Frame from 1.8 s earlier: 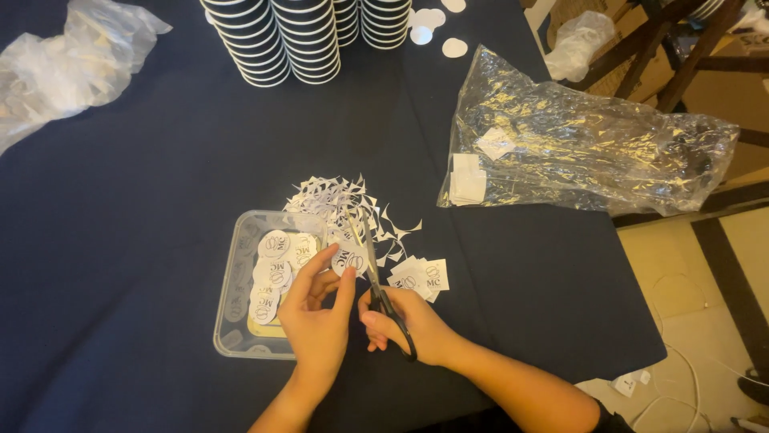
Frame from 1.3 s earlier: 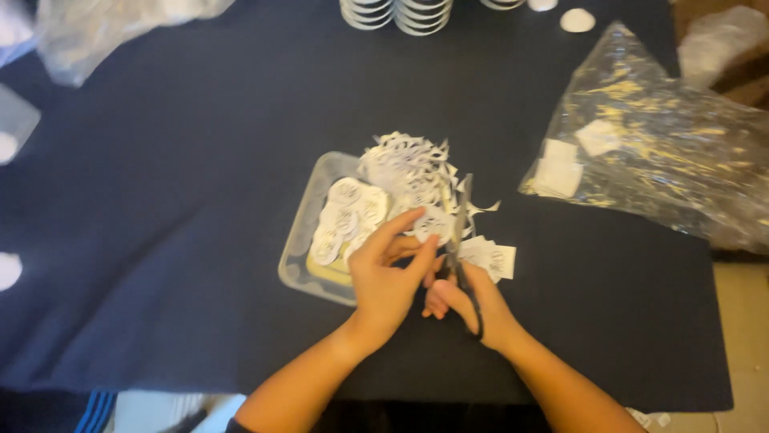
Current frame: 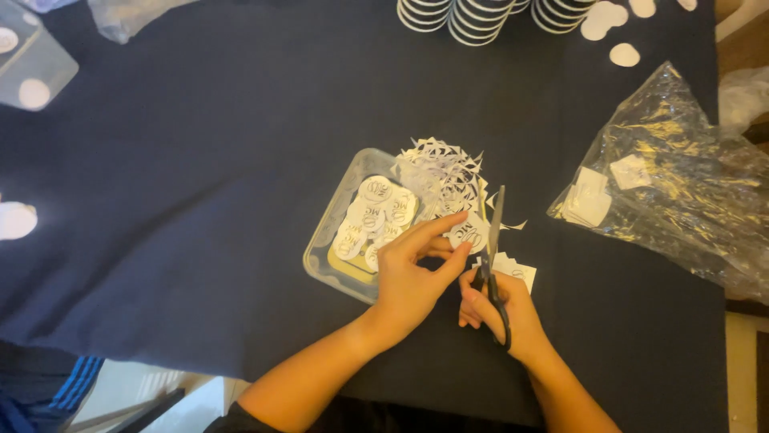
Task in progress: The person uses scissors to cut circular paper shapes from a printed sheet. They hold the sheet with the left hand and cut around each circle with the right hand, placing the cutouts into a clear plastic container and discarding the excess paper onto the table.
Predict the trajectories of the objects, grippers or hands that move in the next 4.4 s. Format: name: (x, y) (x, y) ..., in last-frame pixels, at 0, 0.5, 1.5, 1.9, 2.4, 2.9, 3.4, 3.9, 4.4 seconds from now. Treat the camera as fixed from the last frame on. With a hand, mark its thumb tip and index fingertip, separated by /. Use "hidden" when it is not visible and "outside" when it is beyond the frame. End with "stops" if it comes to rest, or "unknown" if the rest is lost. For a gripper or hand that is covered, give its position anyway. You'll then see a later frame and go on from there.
left hand: (467, 246)/(465, 216) (467, 245)/(459, 216) (466, 246)/(465, 220) (467, 246)/(466, 220) (468, 246)/(465, 219) (463, 244)/(463, 218) (459, 240)/(458, 215) (458, 238)/(459, 214) (454, 236)/(451, 207)

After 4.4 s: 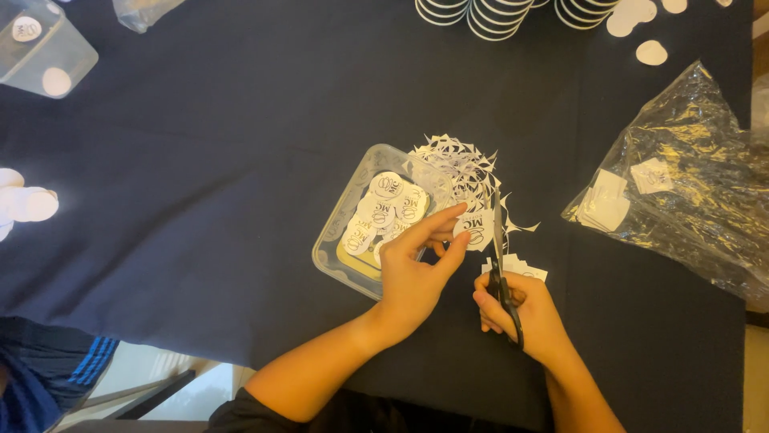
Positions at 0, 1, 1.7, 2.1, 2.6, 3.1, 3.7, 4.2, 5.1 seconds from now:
left hand: (464, 236)/(462, 207) (466, 241)/(471, 219) stops

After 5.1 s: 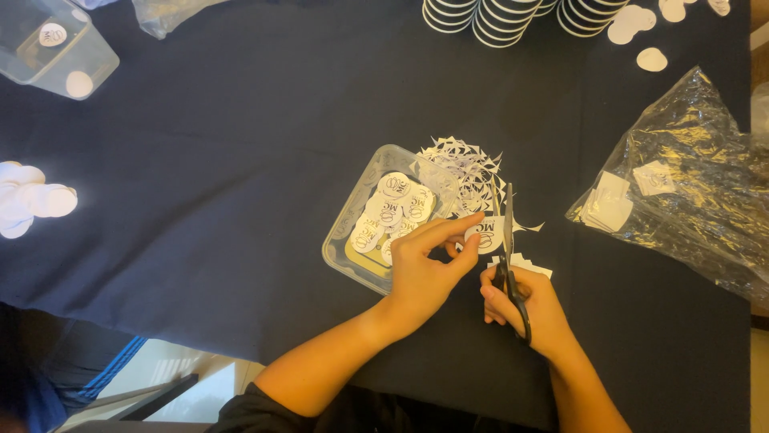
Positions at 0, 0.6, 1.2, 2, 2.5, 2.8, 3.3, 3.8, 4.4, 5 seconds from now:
black-handled scissors: (506, 263) (505, 263) (502, 263) (504, 263) (506, 263) (507, 261) (511, 261) (513, 260) (513, 258) (520, 246)
round MC paper cutout: (485, 233) (483, 232) (481, 228) (483, 232) (482, 230) (482, 229) (486, 233) (488, 232) (488, 234) (470, 217)
left hand: (476, 238)/(480, 216) (473, 233)/(475, 213) (482, 238)/(477, 207) (484, 242)/(483, 213) (482, 239)/(474, 201) (481, 238)/(478, 211) (485, 242)/(484, 214) (483, 239)/(486, 215) (485, 241)/(489, 217) (463, 220)/(472, 202)
right hand: (481, 287)/(485, 296) (478, 289)/(485, 297) (474, 288)/(483, 297) (478, 285)/(482, 296) (478, 288)/(486, 297) (479, 290)/(489, 301) (487, 287)/(492, 298) (492, 289)/(500, 301) (493, 289)/(498, 301) (496, 271)/(495, 287)

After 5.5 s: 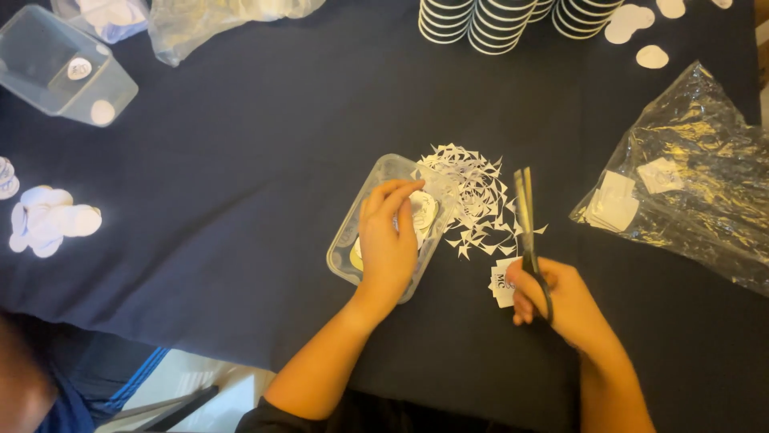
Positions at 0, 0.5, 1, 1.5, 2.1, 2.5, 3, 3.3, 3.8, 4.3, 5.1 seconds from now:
black-handled scissors: (529, 244) (518, 256) (518, 251) (532, 252) (564, 238) (566, 236) (573, 238) (574, 237) (577, 240) (581, 242) (504, 262)
square MC paper piece: hidden hidden hidden hidden (508, 278) (518, 276) (508, 270) (503, 250) (504, 256) (515, 254) (487, 225)
left hand: (403, 202)/(424, 185) (437, 204)/(449, 196) outside outside (514, 306)/(497, 256) (507, 281)/(509, 253) (503, 255)/(496, 254) (496, 248)/(494, 223) (499, 255)/(502, 242) (505, 258)/(512, 252) (484, 236)/(484, 218)
right hand: (506, 270)/(509, 287) (519, 272)/(494, 294) (516, 268)/(497, 286) (515, 275)/(506, 289) (534, 255)/(533, 265) (535, 254)/(534, 262) (540, 256)/(546, 262) (522, 260)/(542, 249) (522, 261)/(543, 251) (527, 256)/(547, 246) (474, 292)/(476, 281)

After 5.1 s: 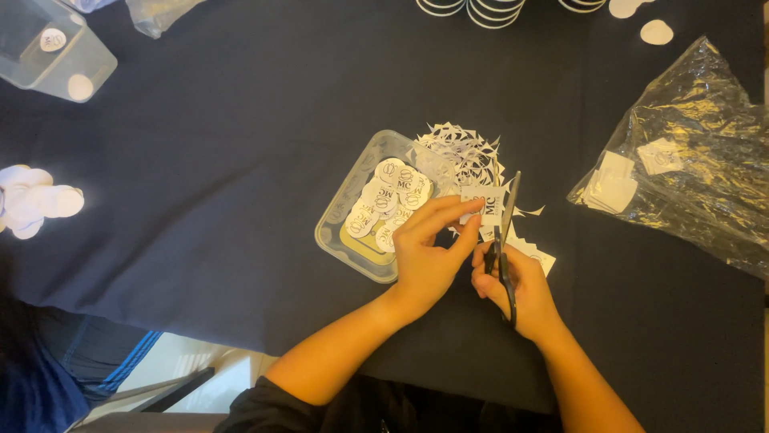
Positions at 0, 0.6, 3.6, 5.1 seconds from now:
black-handled scissors: (500, 244) (503, 246) (528, 236) (511, 243)
square MC paper piece: (483, 206) (490, 219) (520, 196) (495, 217)
left hand: (480, 216)/(480, 198) (482, 225)/(485, 211) (488, 222)/(468, 198) (489, 234)/(488, 215)
right hand: (469, 274)/(471, 263) (471, 272)/(467, 266) (495, 259)/(497, 264) (480, 268)/(483, 273)

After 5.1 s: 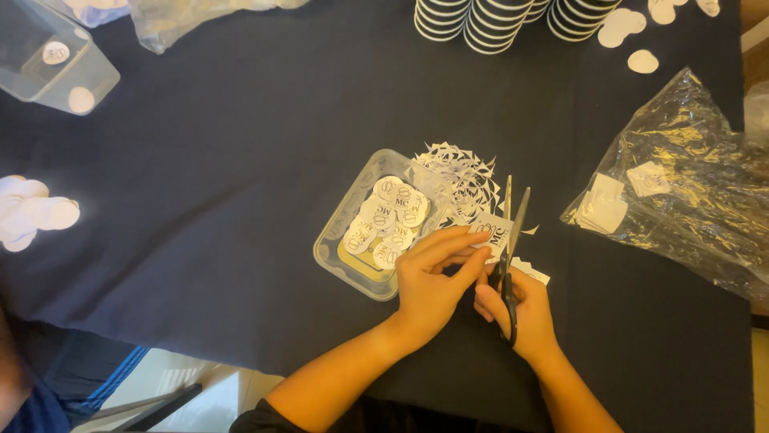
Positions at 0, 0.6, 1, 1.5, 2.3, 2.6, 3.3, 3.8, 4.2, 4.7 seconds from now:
square MC paper piece: (491, 236) (489, 231) (486, 229) (488, 233) (485, 235) (489, 237) (478, 230) (478, 219) (484, 227) (491, 236)
left hand: (485, 253)/(484, 234) (481, 250)/(481, 230) (477, 245)/(477, 219) (483, 246)/(483, 222) (469, 240)/(480, 225) (472, 244)/(485, 229) (476, 243)/(475, 216) (464, 233)/(467, 219) (471, 238)/(473, 223) (480, 248)/(481, 230)
right hand: (476, 286)/(479, 291) (482, 289)/(490, 297) (481, 288)/(488, 294) (480, 288)/(485, 289) (485, 289)/(495, 297) (486, 286)/(496, 297) (481, 289)/(494, 299) (473, 289)/(476, 292) (473, 291)/(474, 288) (477, 286)/(472, 284)

